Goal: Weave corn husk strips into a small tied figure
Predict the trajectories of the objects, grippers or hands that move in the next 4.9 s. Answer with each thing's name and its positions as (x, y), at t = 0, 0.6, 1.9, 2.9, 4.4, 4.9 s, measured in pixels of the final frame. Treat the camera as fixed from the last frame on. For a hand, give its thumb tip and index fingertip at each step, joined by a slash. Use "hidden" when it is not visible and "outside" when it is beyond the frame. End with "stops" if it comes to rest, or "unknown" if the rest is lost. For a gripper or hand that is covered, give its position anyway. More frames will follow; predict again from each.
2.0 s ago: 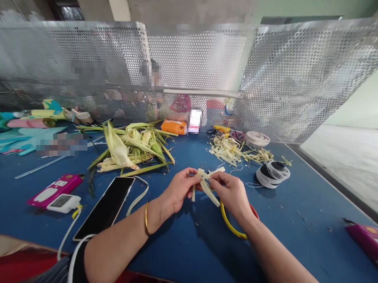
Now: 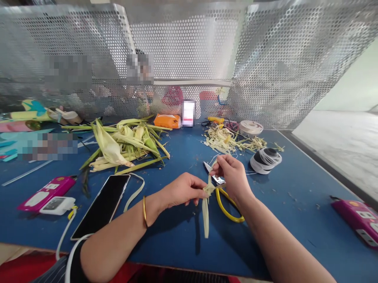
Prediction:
woven corn husk strips: (209, 191) (207, 185) (196, 169) (188, 162) (199, 180) (202, 192)
left hand: (211, 196)/(210, 200) (213, 191)/(213, 193) (199, 166)/(201, 172) (193, 163)/(195, 163) (206, 173)/(202, 184) (209, 188)/(209, 194)
right hand: (216, 154)/(217, 164) (213, 156)/(214, 163) (224, 155)/(223, 156) (189, 190)/(193, 198) (201, 166)/(204, 175) (203, 167)/(204, 162)

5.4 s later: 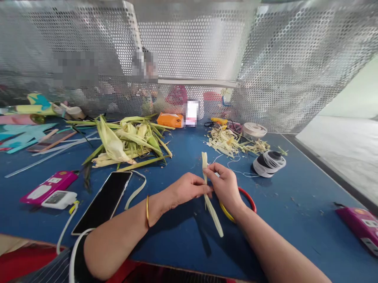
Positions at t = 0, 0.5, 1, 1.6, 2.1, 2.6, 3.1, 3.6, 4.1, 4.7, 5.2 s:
woven corn husk strips: (207, 195) (197, 164) (197, 165) (196, 167) (194, 167) (204, 182) (205, 190) (200, 176) (197, 168) (202, 178) (195, 167)
left hand: (216, 188)/(211, 198) (204, 165)/(204, 166) (203, 167)/(201, 166) (205, 167)/(202, 172) (200, 163)/(200, 169) (213, 179)/(210, 187) (212, 187)/(210, 196) (207, 167)/(208, 179) (204, 166)/(201, 170) (207, 173)/(206, 182) (198, 165)/(200, 170)
right hand: (207, 167)/(207, 174) (198, 176)/(198, 181) (198, 179)/(201, 188) (202, 175)/(205, 187) (202, 170)/(206, 184) (206, 166)/(208, 172) (202, 172)/(206, 181) (215, 161)/(212, 167) (202, 174)/(205, 186) (210, 161)/(209, 167) (205, 172)/(205, 176)

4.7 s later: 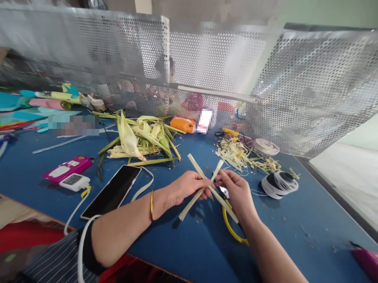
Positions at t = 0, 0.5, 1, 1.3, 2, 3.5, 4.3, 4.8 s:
woven corn husk strips: (210, 185) (204, 173) (211, 198) (205, 178) (203, 172) (205, 172) (212, 181) (209, 172)
left hand: (216, 181)/(213, 190) (207, 171)/(208, 176) (216, 196)/(214, 204) (212, 176)/(210, 181) (212, 175)/(210, 174) (207, 172)/(208, 173) (219, 190)/(217, 191) (210, 173)/(209, 171)
right hand: (220, 170)/(218, 176) (214, 180)/(212, 183) (215, 178)/(216, 187) (211, 185)/(211, 185) (208, 186)/(203, 182) (209, 183)/(203, 177) (216, 179)/(223, 191) (217, 177)/(214, 175)

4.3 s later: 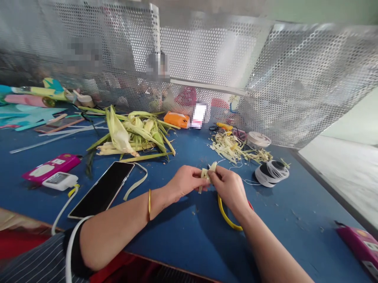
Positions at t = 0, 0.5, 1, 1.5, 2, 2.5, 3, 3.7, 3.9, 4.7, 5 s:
woven corn husk strips: (207, 174) (203, 164) (205, 170) (207, 174) (208, 176) (208, 187) (216, 194) (217, 195) (211, 178) (207, 173) (198, 161)
left hand: (213, 181)/(212, 183) (204, 166)/(204, 164) (207, 172)/(200, 167) (207, 176)/(202, 171) (207, 179)/(203, 175) (208, 186)/(207, 182) (218, 197)/(215, 201) (221, 195)/(218, 201) (214, 179)/(212, 184) (215, 176)/(207, 183) (207, 166)/(205, 168)
right hand: (211, 171)/(217, 183) (211, 169)/(209, 167) (213, 168)/(210, 169) (208, 173)/(210, 181) (207, 173)/(211, 181) (207, 172)/(209, 178) (217, 164)/(218, 172) (214, 163)/(215, 170) (216, 166)/(215, 165) (218, 163)/(218, 166) (206, 172)/(206, 179)

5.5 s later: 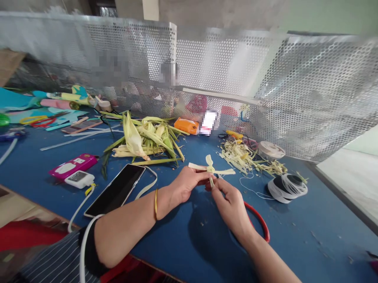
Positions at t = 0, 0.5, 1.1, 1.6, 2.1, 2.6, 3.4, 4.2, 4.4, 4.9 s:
woven corn husk strips: (211, 170) (210, 172) (209, 173) (219, 199) (223, 194) (215, 187) (217, 190) (213, 169) stops
left hand: (219, 176)/(214, 178) (212, 175)/(212, 177) (219, 176)/(210, 182) (231, 196)/(218, 204) (229, 194)/(224, 201) (226, 181)/(218, 193) (228, 194)/(223, 203) (221, 176)/(220, 175) (221, 175)/(218, 171) (217, 171)/(215, 167)
right hand: (213, 187)/(217, 199) (219, 180)/(220, 178) (216, 185)/(220, 200) (216, 180)/(221, 191) (227, 173)/(227, 178) (221, 174)/(218, 183) (221, 175)/(225, 187) (210, 181)/(209, 185) (213, 182)/(212, 190) (211, 185)/(211, 193)

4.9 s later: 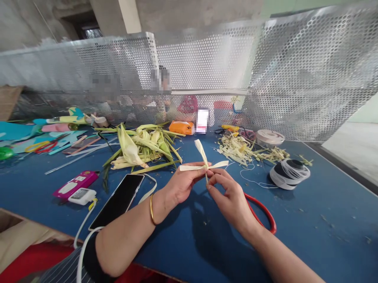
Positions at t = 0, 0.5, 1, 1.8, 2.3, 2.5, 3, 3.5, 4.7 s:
woven corn husk strips: (206, 167) (206, 167) (205, 169) (214, 182) (214, 195) (214, 199) (215, 190) (216, 187) (209, 164)
left hand: (211, 168)/(210, 164) (207, 165)/(208, 166) (211, 170)/(208, 172) (222, 182)/(216, 190) (224, 192)/(219, 199) (225, 195)/(222, 203) (221, 179)/(218, 196) (223, 187)/(217, 196) (211, 173)/(210, 163)
right hand: (208, 183)/(208, 191) (217, 173)/(215, 178) (208, 183)/(210, 197) (215, 172)/(214, 179) (218, 170)/(220, 167) (212, 178)/(217, 189) (225, 163)/(222, 168) (215, 172)/(216, 179) (217, 175)/(219, 186)

